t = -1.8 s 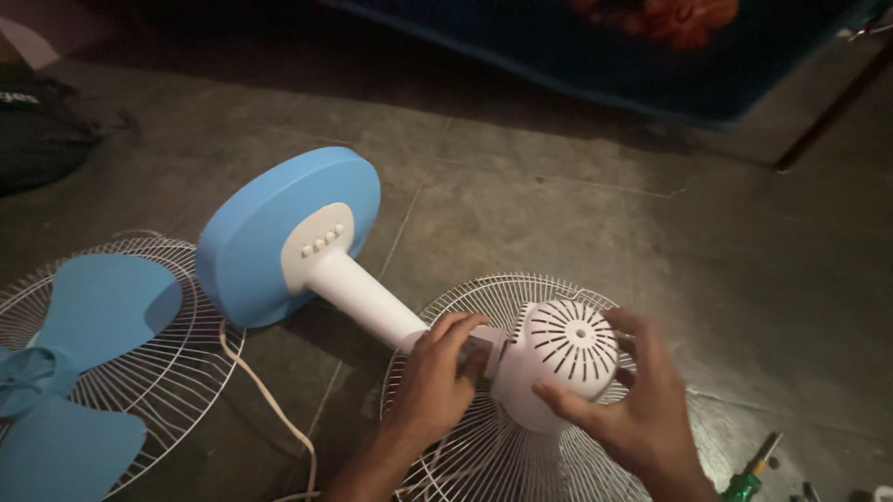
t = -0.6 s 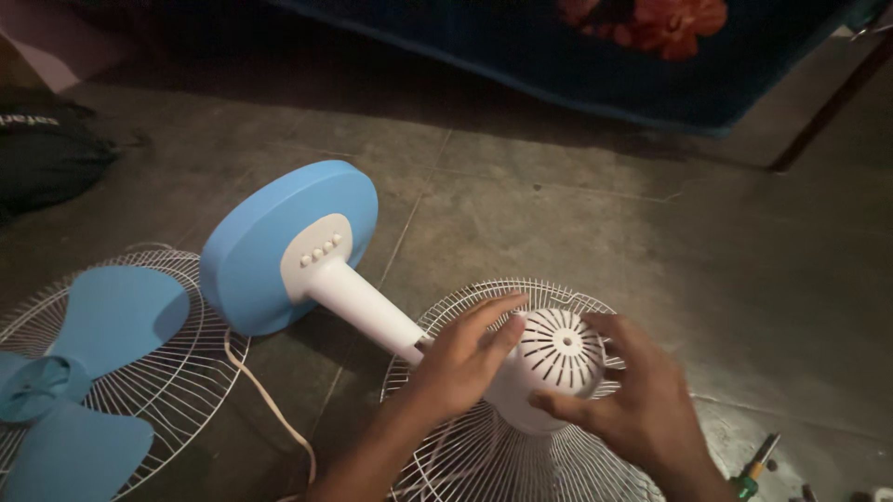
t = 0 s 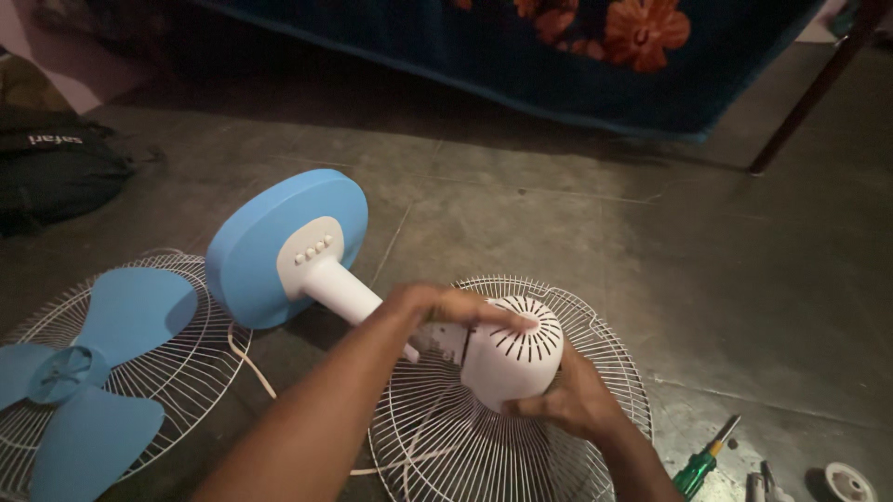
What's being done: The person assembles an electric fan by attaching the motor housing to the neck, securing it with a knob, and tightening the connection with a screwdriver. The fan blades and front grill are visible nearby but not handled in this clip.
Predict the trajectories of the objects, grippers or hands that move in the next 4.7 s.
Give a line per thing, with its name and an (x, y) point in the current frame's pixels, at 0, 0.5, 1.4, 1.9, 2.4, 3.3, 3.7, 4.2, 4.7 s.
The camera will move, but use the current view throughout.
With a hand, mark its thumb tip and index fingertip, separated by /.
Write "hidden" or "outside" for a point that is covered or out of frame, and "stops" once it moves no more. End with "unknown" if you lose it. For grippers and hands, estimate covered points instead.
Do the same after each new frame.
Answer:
white fan motor housing with rear wire grill: (512, 356) (513, 361) (511, 352) (461, 344) (451, 368) (453, 378) (451, 380) (452, 384) (443, 372)
small white plastic knob: (755, 488) (755, 488) (755, 488) (755, 488) (755, 488) hidden hidden (703, 466) (529, 395)
left hand: (530, 325)/(517, 335) (540, 300)/(531, 327) (523, 289)/(511, 300) (475, 300)/(469, 307) (480, 301)/(441, 293) (478, 313)/(447, 301) (476, 315)/(447, 302) (478, 317)/(448, 304) (466, 302)/(452, 287)
right hand: (511, 413)/(519, 334) (504, 407)/(525, 311) (501, 420)/(514, 339) (436, 399)/(492, 347) (427, 434)/(473, 360) (763, 471)/(764, 475) (773, 478)/(765, 474) (715, 476)/(707, 466) (534, 407)/(532, 388)

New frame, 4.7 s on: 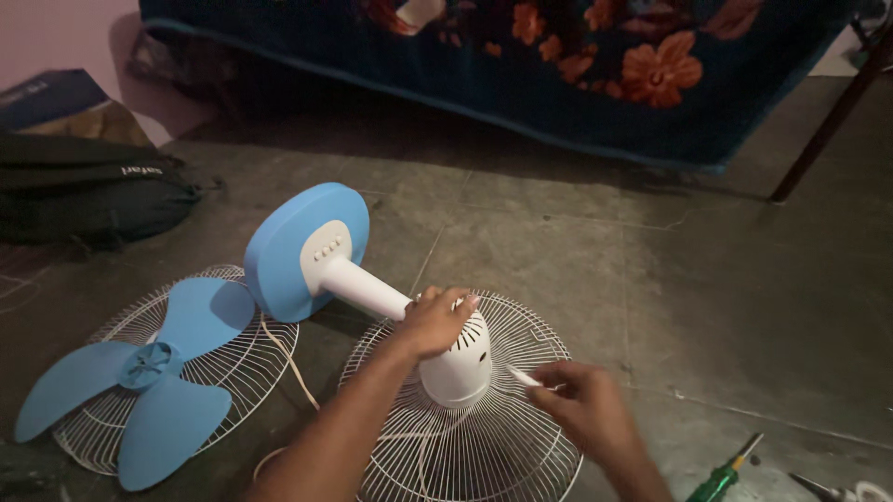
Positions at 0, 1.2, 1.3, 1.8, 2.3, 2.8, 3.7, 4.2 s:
small white plastic knob: (526, 378) (487, 367) (488, 367) (486, 364) (480, 363) stops
right hand: (531, 390)/(532, 377) (487, 381)/(494, 363) (489, 378)/(494, 360) (492, 368)/(494, 360) (478, 370)/(486, 354) (479, 365)/(485, 354) (479, 367)/(495, 337) (475, 382)/(484, 320)

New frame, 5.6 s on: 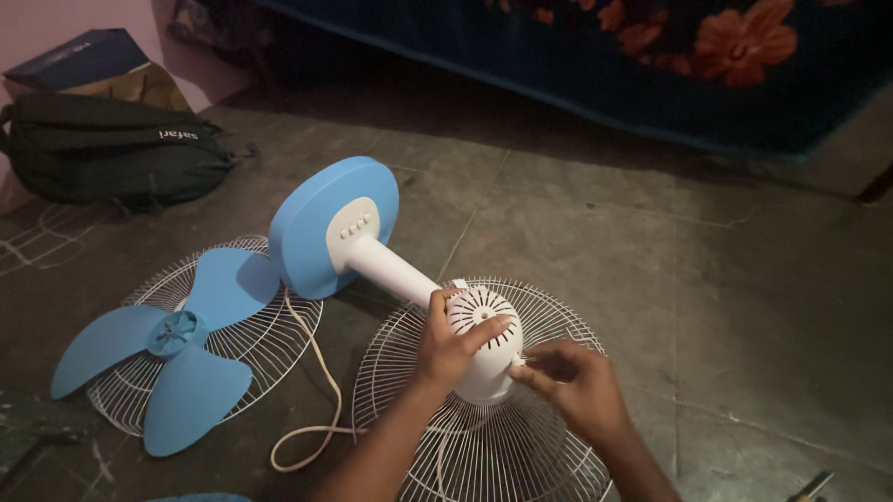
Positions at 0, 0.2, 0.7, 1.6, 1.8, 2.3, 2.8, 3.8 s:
white fan motor housing with rear wire grill: (484, 347) (481, 347) (485, 351) (483, 351) (483, 351) (484, 354) (496, 347) (505, 344)
small white plastic knob: (518, 363) (517, 373) (531, 397) (534, 396) (534, 398) (525, 400) (535, 382) (535, 382)
left hand: (503, 319)/(468, 289) (497, 322)/(467, 293) (503, 320)/(469, 289) (498, 320)/(470, 294) (498, 318)/(468, 292) (504, 326)/(470, 295) (417, 439)/(377, 358) (447, 426)/(395, 362)
right hand: (516, 372)/(526, 351) (506, 374)/(522, 352) (511, 369)/(529, 369) (525, 378)/(525, 361) (523, 375)/(531, 363) (525, 375)/(542, 357) (497, 457)/(577, 379) outside/(548, 397)

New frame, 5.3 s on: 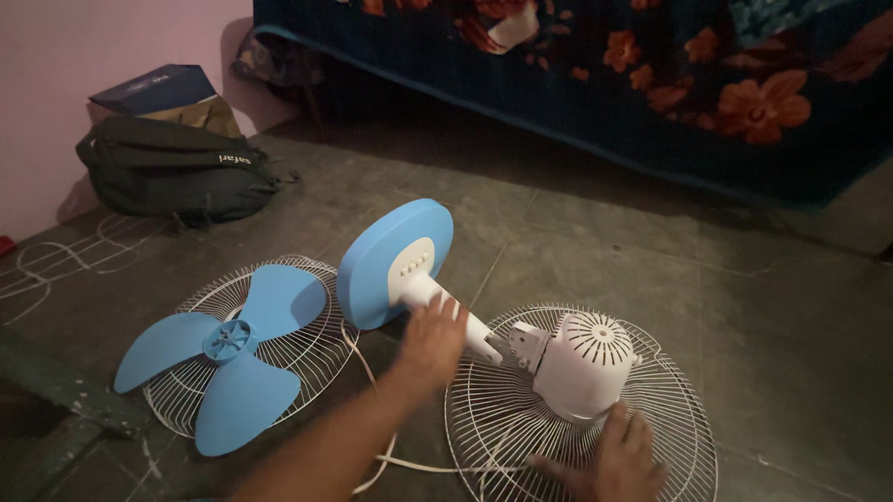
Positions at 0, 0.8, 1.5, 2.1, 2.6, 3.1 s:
white fan motor housing with rear wire grill: (583, 367) (594, 359) (603, 369) (602, 394) (604, 405) (610, 403)
blue fan base with white neck: (407, 275) (371, 322) (371, 334) (362, 326) stops
left hand: (451, 336)/(458, 312) (455, 377)/(451, 332) (474, 350)/(446, 353) (500, 321)/(491, 334) (482, 319)/(477, 333) (490, 324)/(483, 334)
right hand: (534, 460)/(625, 402) (544, 469)/(626, 378) (578, 481)/(636, 399) (688, 427)/(738, 472) (698, 423)/(740, 463) (703, 429)/(739, 467)

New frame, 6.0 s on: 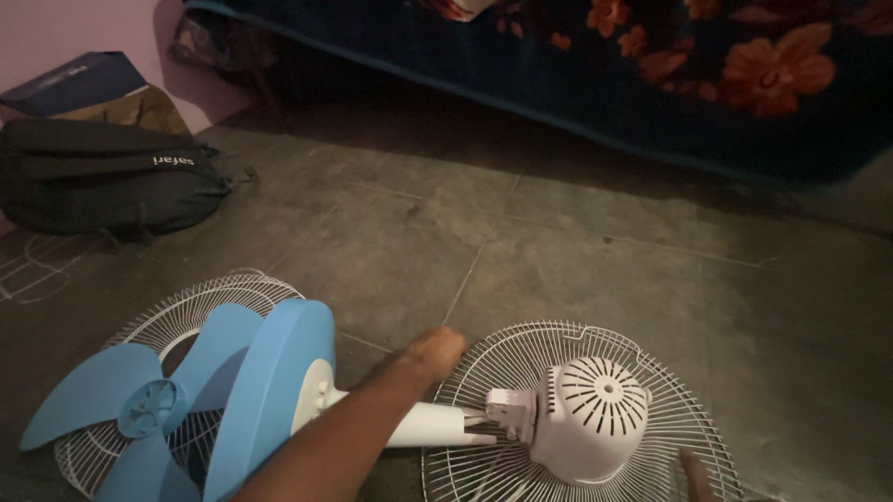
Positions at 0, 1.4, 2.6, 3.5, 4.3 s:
blue fan base with white neck: (301, 404) (284, 411) (301, 393) (302, 390) (319, 380)
left hand: (453, 355)/(456, 358) (410, 444)/(418, 383) (421, 431)/(436, 376) (430, 424)/(437, 379) (442, 428)/(455, 389)
right hand: (690, 435)/(761, 489) (686, 462)/outside (692, 462)/outside (564, 454)/(607, 390) (558, 459)/(591, 391)

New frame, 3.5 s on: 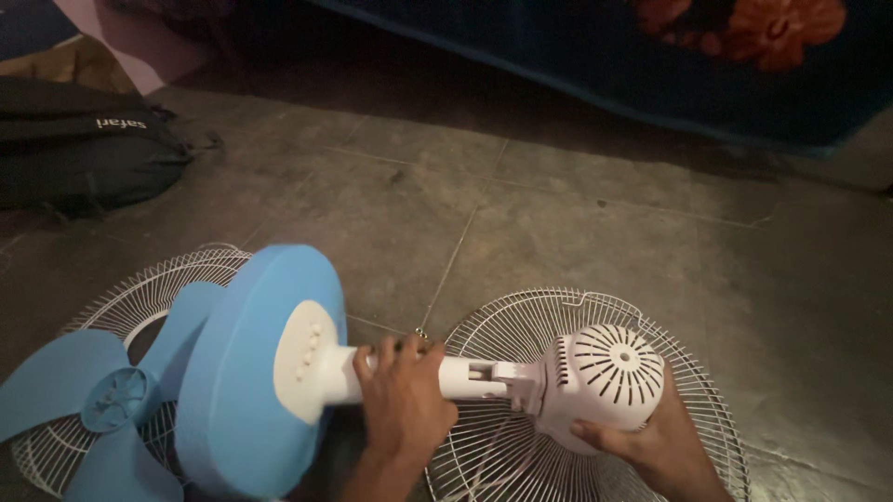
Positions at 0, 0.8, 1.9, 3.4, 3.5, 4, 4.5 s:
blue fan base with white neck: (296, 370) (314, 357) (313, 375) (303, 388) (300, 392) (297, 402) (301, 388)
left hand: (435, 399)/(441, 352) (447, 403)/(460, 362) (487, 410)/(516, 365) (487, 421)/(514, 387) (486, 419)/(513, 389) (494, 429)/(521, 392) (472, 426)/(486, 331)
right hand: (576, 425)/(618, 358) (572, 431)/(602, 359) (580, 440)/(611, 361) (588, 437)/(596, 345) (591, 436)/(599, 344) (592, 438)/(600, 339) (581, 424)/(590, 351)

